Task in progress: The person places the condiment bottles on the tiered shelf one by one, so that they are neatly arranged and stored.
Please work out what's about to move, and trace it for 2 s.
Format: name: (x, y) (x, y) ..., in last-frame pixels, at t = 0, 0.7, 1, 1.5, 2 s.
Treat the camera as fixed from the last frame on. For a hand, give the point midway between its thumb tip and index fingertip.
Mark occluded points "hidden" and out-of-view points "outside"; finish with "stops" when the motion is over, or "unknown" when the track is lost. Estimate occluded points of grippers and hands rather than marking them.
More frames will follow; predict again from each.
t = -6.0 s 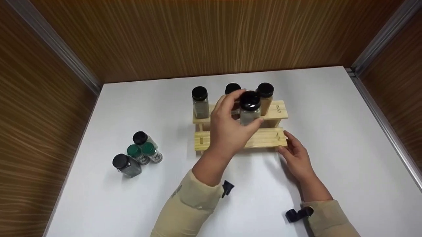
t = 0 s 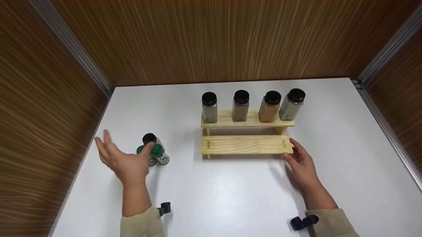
black-capped jar of dark herbs: hidden (135, 165) (135, 165) (132, 168) (130, 157)
left hand: (133, 135) (133, 156) (139, 159) (137, 160) (131, 150)

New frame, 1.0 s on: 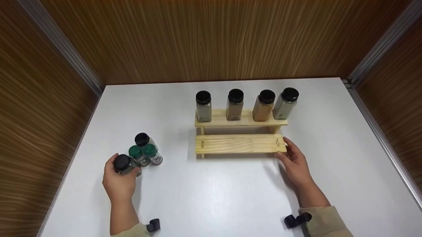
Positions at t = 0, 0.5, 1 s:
black-capped jar of dark herbs: (127, 166) (124, 169) (122, 158)
left hand: (131, 160) (129, 161) (123, 151)

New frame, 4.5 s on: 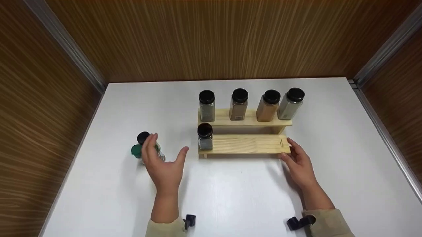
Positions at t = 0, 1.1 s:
left hand: (176, 139) (168, 147)

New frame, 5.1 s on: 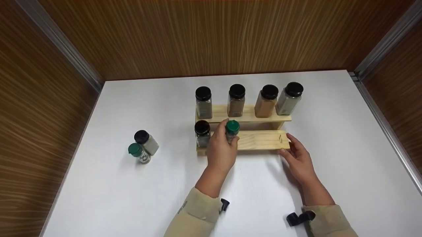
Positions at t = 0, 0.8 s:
left hand: (237, 127) (235, 138)

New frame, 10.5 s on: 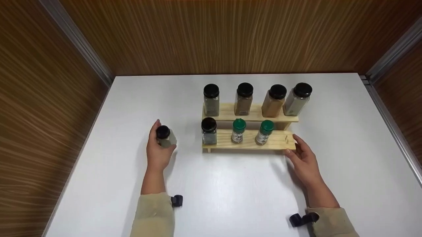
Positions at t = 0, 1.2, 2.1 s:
black-capped jar of off-white powder: (166, 137) (173, 137) (215, 112)
left hand: (170, 131) (177, 131) (219, 106)

